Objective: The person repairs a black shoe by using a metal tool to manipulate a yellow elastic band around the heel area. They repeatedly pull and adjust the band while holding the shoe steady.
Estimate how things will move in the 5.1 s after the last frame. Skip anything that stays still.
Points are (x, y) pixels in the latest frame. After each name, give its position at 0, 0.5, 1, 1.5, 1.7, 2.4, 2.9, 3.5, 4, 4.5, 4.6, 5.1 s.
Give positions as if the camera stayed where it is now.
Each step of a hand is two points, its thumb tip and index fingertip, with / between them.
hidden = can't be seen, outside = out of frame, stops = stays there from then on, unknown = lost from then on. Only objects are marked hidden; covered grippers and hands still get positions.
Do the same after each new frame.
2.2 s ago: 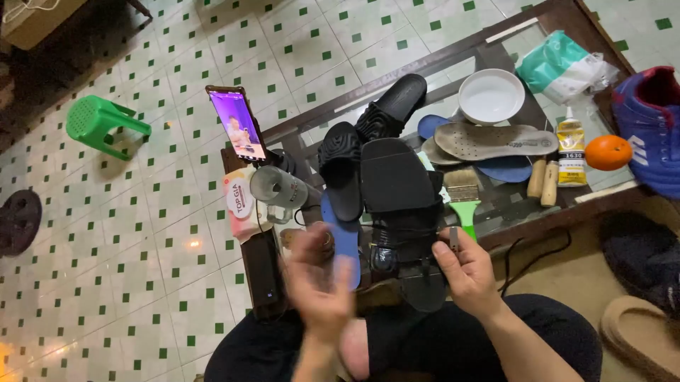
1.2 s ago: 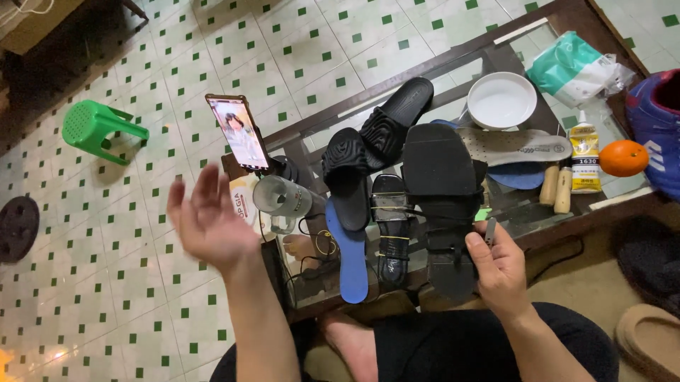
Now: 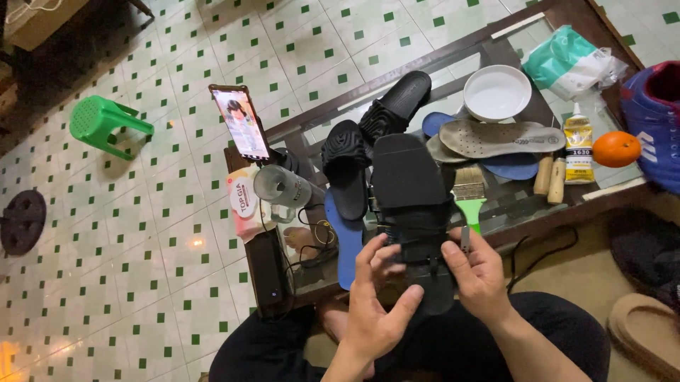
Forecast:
black strappy sandal: (414, 218) (402, 222) (397, 228) (417, 213) (416, 210) (398, 198) (361, 180) (369, 182) (364, 207) (367, 209) (369, 213) (372, 215)
metal tweezers: (465, 239) (452, 249) (449, 258) (468, 243) (466, 239) (446, 218) (410, 196) (416, 205) (416, 221) (418, 230) stops
left hand: (414, 294)/(383, 240) (403, 284)/(381, 243) (408, 287)/(415, 271) (212, 142)/(205, 139) (219, 128)/(218, 127) (348, 240)/(345, 217) (363, 229)/(370, 213) (371, 230)/(376, 221) (365, 246)/(373, 240) (369, 252)/(370, 248) (372, 250)/(372, 253) (383, 273)/(376, 262)
right hand: (448, 251)/(442, 241) (438, 260)/(431, 253) (434, 264)/(429, 255) (450, 249)/(448, 247) (449, 246)/(445, 241) (431, 229)/(426, 223) (396, 208)/(392, 204) (401, 211)/(397, 216) (404, 234)/(398, 230) (404, 240)/(401, 238) stops

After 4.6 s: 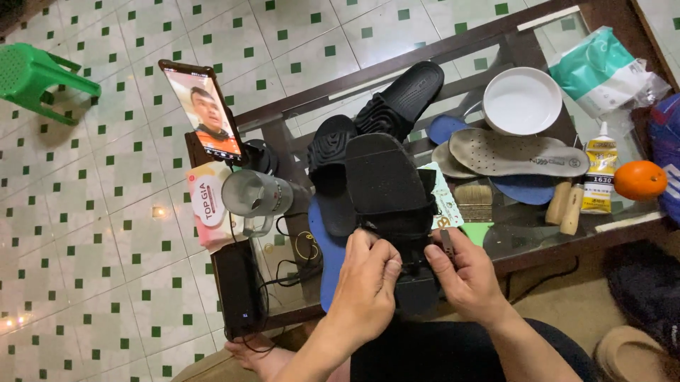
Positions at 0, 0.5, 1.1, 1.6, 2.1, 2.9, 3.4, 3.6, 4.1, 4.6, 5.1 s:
black strappy sandal: (393, 218) (396, 219) (398, 218) (392, 215) (386, 212) (363, 214) (406, 233) (404, 230) (416, 231) (390, 216) (397, 216)
metal tweezers: (446, 242) (444, 245) (458, 254) (471, 263) (497, 268) (544, 228) hidden hidden hidden hidden (577, 349)
left hand: (397, 263)/(397, 266) (408, 289)/(400, 275) (412, 287)/(404, 274) (413, 286)/(403, 273) (408, 280)/(398, 268) (386, 282)/(375, 273) (412, 299)/(407, 281) (412, 298)/(410, 281) (417, 297)/(414, 277) (399, 274)/(394, 263) (405, 274)/(398, 262)
right hand: (431, 254)/(426, 247) (431, 255)/(426, 252) (426, 269)/(426, 267) (449, 278)/(454, 287) (473, 276)/(457, 284) (504, 228)/(496, 212) (420, 293)/(418, 278) (427, 289)/(422, 276) (430, 302)/(431, 293) (516, 307)/(531, 340) (529, 342)/(563, 357)

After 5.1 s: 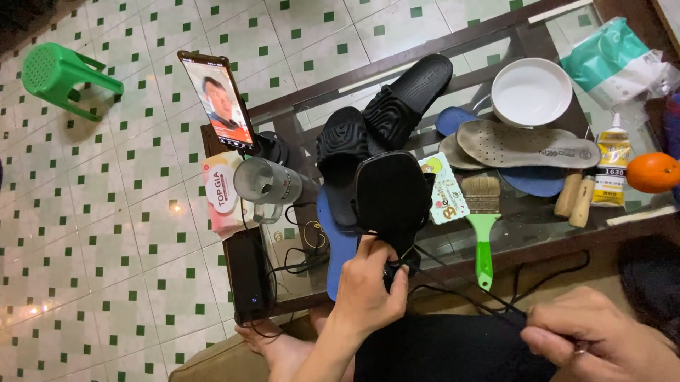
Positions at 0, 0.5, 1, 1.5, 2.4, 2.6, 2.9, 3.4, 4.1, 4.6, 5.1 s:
black strappy sandal: (392, 212) (358, 209) (392, 223) (437, 213) (477, 193) (478, 192) (481, 190) (486, 189) (490, 185) (493, 185) (433, 206)
metal tweezers: (579, 348) (520, 296) (472, 254) (471, 243) (514, 224) (518, 224) (521, 223) (527, 220) (529, 218) (534, 217) (474, 231)
left hand: (401, 271)/(394, 259) (387, 264)/(376, 257) (410, 292)/(399, 280) (341, 258)/(337, 239) (189, 123)/(197, 112) (176, 134)/(181, 117) (170, 163)/(152, 142) (211, 144)/(217, 128) (209, 147)/(220, 121) (192, 167)/(195, 146) (404, 260)/(396, 214)
right hand: (529, 340)/(564, 355) (552, 267)/(547, 270) (443, 263)/(433, 239) (451, 249)/(445, 248) (484, 226)/(473, 219) (485, 225)/(478, 223) (490, 223)/(486, 230) (495, 221)/(488, 222) (498, 217)/(492, 222) (502, 216)/(495, 221) (450, 236)/(444, 240)

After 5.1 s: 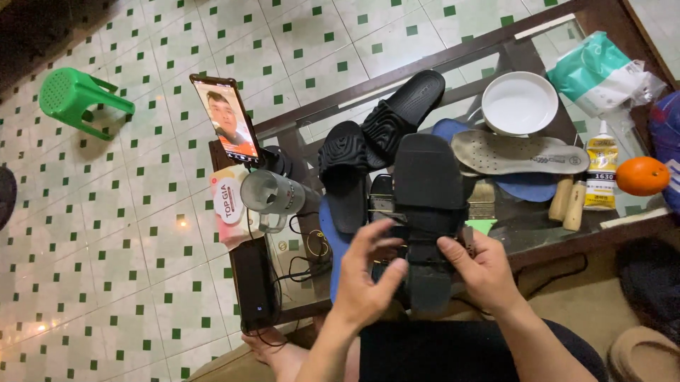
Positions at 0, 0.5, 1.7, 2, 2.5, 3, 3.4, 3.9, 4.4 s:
black strappy sandal: (429, 215) (406, 236) (403, 241) (406, 241) (405, 242) (404, 255) (398, 245) (384, 236) (378, 244)
metal tweezers: (469, 240) (455, 259) (453, 271) (453, 273) (455, 278) (454, 293) (453, 274) (493, 306) (471, 318)
left hand: (399, 266)/(392, 222) (402, 283)/(418, 273) (407, 295)/(410, 282) (396, 294)/(399, 288) (422, 328)/(402, 306) (414, 338)/(393, 329) (412, 326)/(391, 314) (407, 328)/(385, 310) (400, 334)/(376, 319)
right hand: (446, 245)/(440, 248) (431, 264)/(444, 279) (427, 274)/(440, 290) (427, 272)/(440, 289) (427, 273)/(447, 295) (425, 287)/(424, 289) (435, 277)/(433, 283) (520, 302)/(467, 301) (451, 330)/(446, 318)

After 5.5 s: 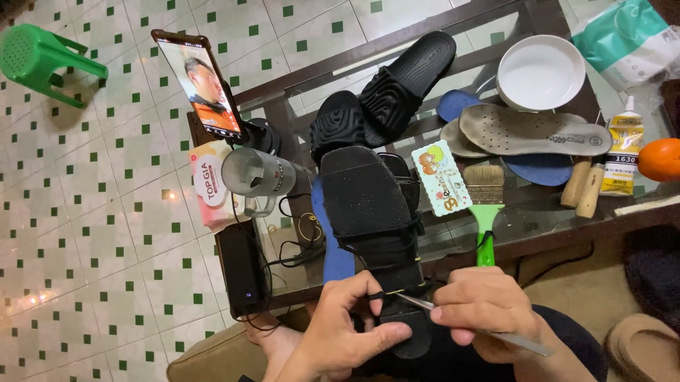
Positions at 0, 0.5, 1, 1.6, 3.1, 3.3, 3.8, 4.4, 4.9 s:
metal tweezers: (473, 324) (474, 277) (471, 303) (452, 300) (460, 324) (461, 323) (468, 342) (462, 301) (463, 289)
left hand: (402, 333)/(376, 319) (402, 331)/(376, 318) (405, 328)/(378, 315) (412, 321)/(383, 311) (399, 334)/(374, 316) stops
right hand: (450, 335)/(435, 320) (478, 275)/(457, 281) (474, 310)/(441, 304) (459, 296)/(435, 302) (457, 343)/(437, 326) (432, 340)/(427, 326) (441, 345)/(433, 334) (448, 306)/(436, 305) (459, 282)/(441, 295)

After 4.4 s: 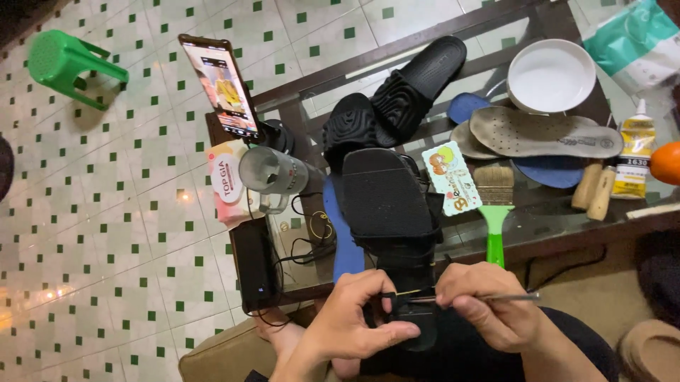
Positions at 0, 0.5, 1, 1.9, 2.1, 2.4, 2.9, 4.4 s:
black strappy sandal: (391, 233) (385, 236) (392, 239) (368, 227) (364, 226) (364, 223) (367, 228) (365, 223)
metal tweezers: (470, 298) (471, 287) (468, 323) (448, 368) (456, 370) (472, 346) (470, 329) (451, 339)
left hand: (413, 331)/(387, 313) (409, 332)/(383, 314) (406, 322)/(391, 307) (404, 304)/(380, 297) (404, 301)/(378, 293) (400, 308)/(372, 297) (401, 320)/(374, 303) (390, 298)/(373, 286)
right hand: (456, 302)/(444, 302) (467, 279)/(449, 293) (471, 315)/(448, 327) (479, 373)/(473, 379) (497, 379)/outside outside/(471, 356) (452, 342)/(435, 318) (442, 334)/(428, 351)

